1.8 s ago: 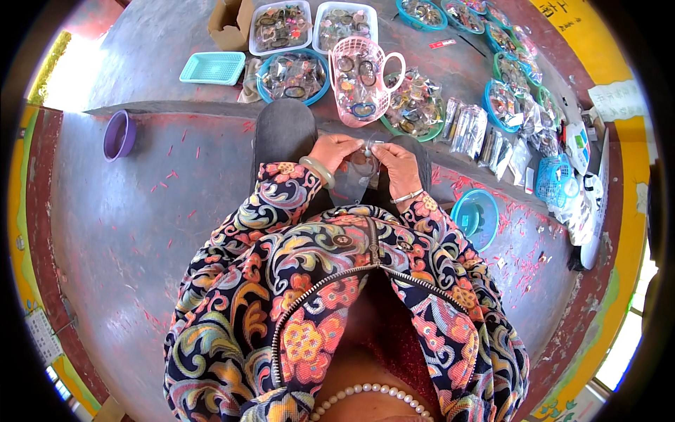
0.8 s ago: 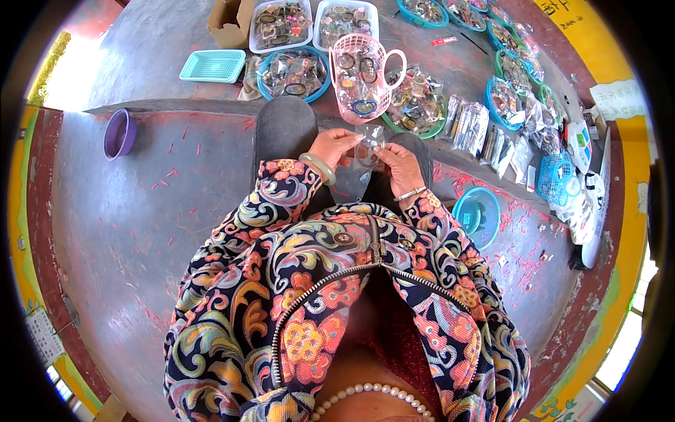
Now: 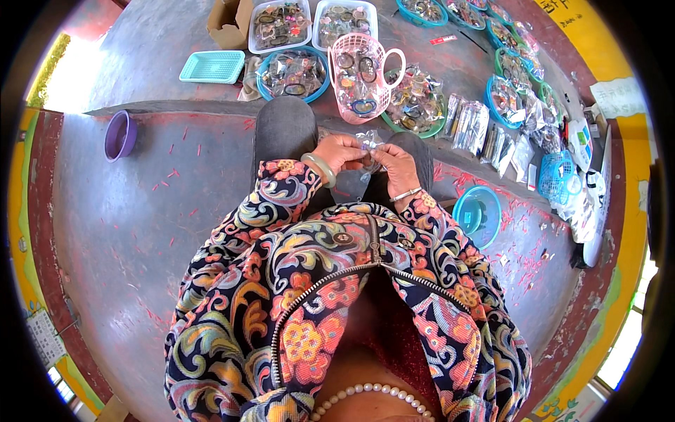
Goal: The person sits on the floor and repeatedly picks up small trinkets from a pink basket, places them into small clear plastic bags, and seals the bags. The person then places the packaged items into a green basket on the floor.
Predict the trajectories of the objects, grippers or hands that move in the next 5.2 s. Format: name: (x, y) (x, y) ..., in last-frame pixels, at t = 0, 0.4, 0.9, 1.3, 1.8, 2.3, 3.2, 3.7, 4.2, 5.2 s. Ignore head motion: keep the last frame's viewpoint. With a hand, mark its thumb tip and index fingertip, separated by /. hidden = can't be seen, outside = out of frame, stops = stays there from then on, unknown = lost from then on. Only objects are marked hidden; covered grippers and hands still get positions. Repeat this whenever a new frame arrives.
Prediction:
clear packet with brown hair tie: (368, 151) (366, 141) (357, 141) (366, 104) hidden hidden hidden hidden hidden hidden
clear packet with thin pinkish hair tie: hidden hidden hidden hidden hidden hidden hidden (429, 113) (365, 134) (372, 138)
left hand: (364, 150)/(366, 151) (360, 141)/(362, 140) (357, 140)/(355, 135) (356, 139)/(357, 136) (357, 143)/(361, 144) (355, 145)/(359, 148) (363, 151)/(366, 155) (361, 147)/(363, 151) (351, 127)/(354, 124) (352, 127)/(360, 129)
right hand: (375, 152)/(374, 152) (377, 151)/(376, 149) (373, 153)/(371, 151) (383, 105)/(381, 105) (426, 110)/(421, 108) (427, 112)/(423, 112) (423, 85)/(422, 87) (452, 110)/(445, 106) (392, 142)/(383, 137) (392, 130)/(388, 129)

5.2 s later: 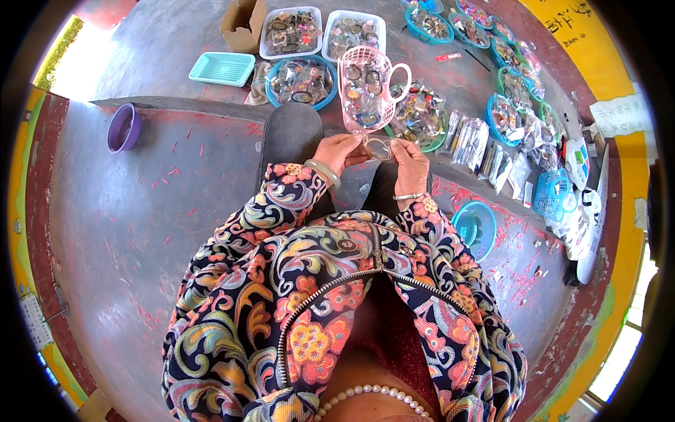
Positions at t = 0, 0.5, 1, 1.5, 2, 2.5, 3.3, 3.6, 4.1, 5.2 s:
clear packet with thin pinkish hair tie: (377, 149) (376, 151) (373, 154) (372, 157) (370, 153) (377, 149) (369, 171) (370, 170) (371, 166) (367, 161)
left hand: (357, 136)/(365, 139) (364, 146)/(364, 144) (363, 148)/(364, 146) (363, 147)/(362, 144) (360, 144)/(359, 144) (354, 129)/(360, 138) (368, 155)/(367, 152) (369, 156)/(369, 152) (367, 155)/(369, 151) (363, 145)/(371, 151)
right hand: (396, 142)/(392, 141) (393, 144)/(391, 142) (386, 148)/(382, 151) (382, 151)/(378, 151) (374, 159)/(381, 136) (392, 148)/(387, 147) (377, 152)/(375, 152) (380, 151)/(378, 152) (377, 155)/(377, 154) (385, 148)/(381, 148)

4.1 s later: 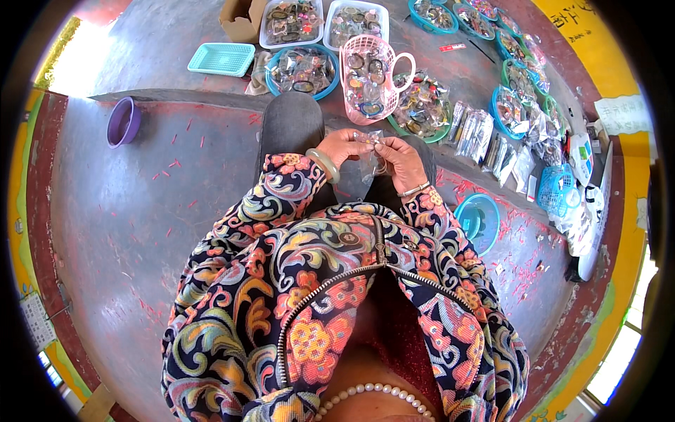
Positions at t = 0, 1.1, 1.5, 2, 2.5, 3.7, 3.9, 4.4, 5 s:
clear packet with thin pinkish hair tie: (373, 157) (369, 152) (365, 144) (375, 79) hidden hidden hidden hidden hidden
clear packet with amber hair tie: hidden hidden hidden hidden hidden (415, 128) (419, 126) (374, 136) (376, 144)
left hand: (370, 146)/(371, 141) (365, 135)/(374, 142) (356, 127)/(363, 132) (360, 130)/(366, 136) (363, 135)/(370, 142) (364, 139)/(367, 148) (364, 138)/(368, 147) (365, 133)/(370, 135) (372, 149)/(375, 148)
right hand: (380, 146)/(380, 145) (388, 139)/(384, 138) (381, 146)/(380, 145) (389, 74)/(386, 75) (416, 81)/(410, 81) (416, 114)/(413, 116) (429, 122)/(423, 122) (403, 151)/(392, 148) (396, 138)/(390, 135)

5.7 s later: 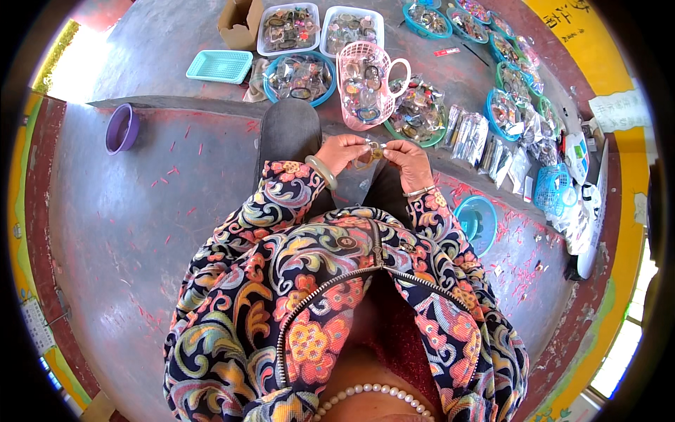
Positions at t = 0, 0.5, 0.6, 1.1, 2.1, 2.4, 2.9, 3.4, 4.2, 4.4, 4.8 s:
clear packet with amber hair tie: (368, 155) (370, 159) (371, 159) (368, 156) (370, 155) (369, 153) (358, 137) (363, 141) (373, 132) (375, 115) (360, 101)
left hand: (365, 148)/(368, 148) (365, 149)/(369, 151) (365, 149)/(368, 150) (366, 144)/(367, 152) (372, 164)/(376, 162) (371, 161)/(375, 158) (359, 139)/(360, 134) (360, 141)/(361, 137) (347, 130)/(352, 134) (349, 131)/(354, 135) (352, 135)/(357, 138)
right hand: (387, 150)/(386, 147) (385, 146)/(381, 145) (383, 147)/(379, 145) (385, 143)/(383, 143) (379, 147)/(377, 143) (382, 143)/(378, 139) (364, 152)/(360, 154) (368, 160)/(362, 162) (384, 144)/(382, 145) (385, 122)/(383, 124) (384, 113)/(380, 115)

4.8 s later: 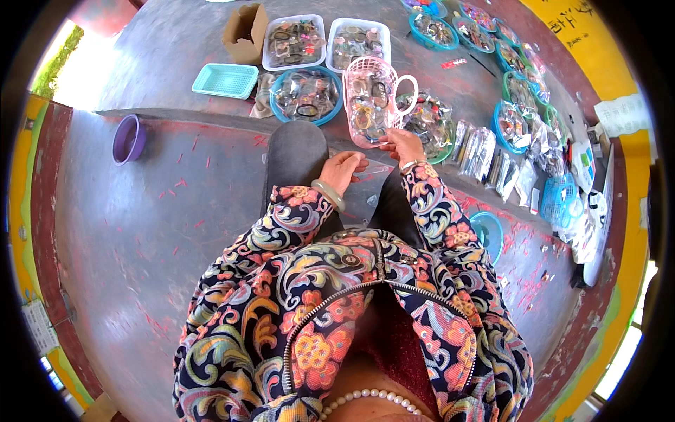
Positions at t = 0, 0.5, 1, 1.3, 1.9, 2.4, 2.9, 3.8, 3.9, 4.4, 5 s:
clear packet with dark hair tie and purple ornament: hidden hidden hidden hidden hidden hidden (436, 142) (437, 144) (432, 138) (382, 163) (380, 170)
left hand: (358, 156)/(363, 158) (360, 160)/(365, 164) (361, 164)/(366, 168) (363, 167)/(368, 171) (365, 170)/(369, 175) (364, 169)/(368, 173) (363, 166)/(367, 171) (363, 166)/(367, 171) (364, 164)/(369, 169) (371, 165)/(375, 167) (371, 170)/(376, 171)
right hand: (391, 130)/(386, 133) (434, 145)/(428, 144) (406, 121)/(401, 108) (396, 118)/(397, 114) (406, 128)/(403, 117) (431, 140)/(430, 135) (443, 134)/(444, 136) (438, 144)/(444, 130) (433, 146)/(436, 131) (397, 170)/(397, 147) (396, 165)/(390, 165)

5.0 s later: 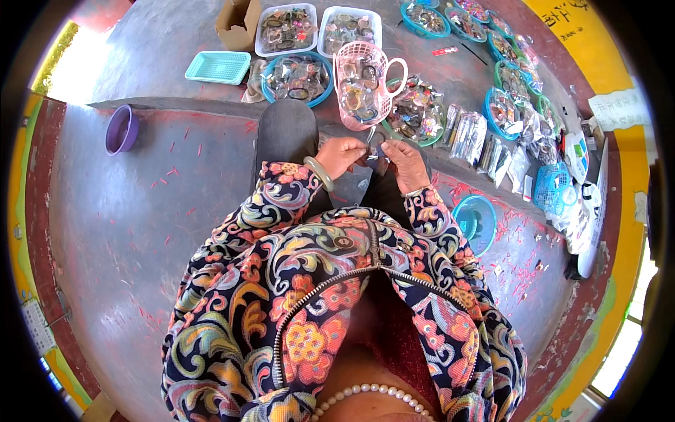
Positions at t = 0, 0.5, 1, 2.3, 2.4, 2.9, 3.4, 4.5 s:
clear packet with dark hair tie and purple ornament: (372, 150) (369, 155) (373, 149) (364, 159) (364, 154) (368, 148) (366, 130) (364, 99)
left hand: (363, 150)/(368, 151) (360, 146)/(361, 145) (362, 141)/(364, 143) (353, 133)/(359, 139) (352, 132)/(358, 138) (364, 149)/(365, 151) (357, 142)/(358, 142) (357, 150)/(360, 152)
right hand: (388, 144)/(382, 145) (387, 147)/(381, 145) (391, 141)/(386, 140) (374, 141)/(372, 142) (372, 144)/(370, 146) (380, 141)/(376, 143) (379, 140)/(378, 140) (442, 133)/(440, 131)

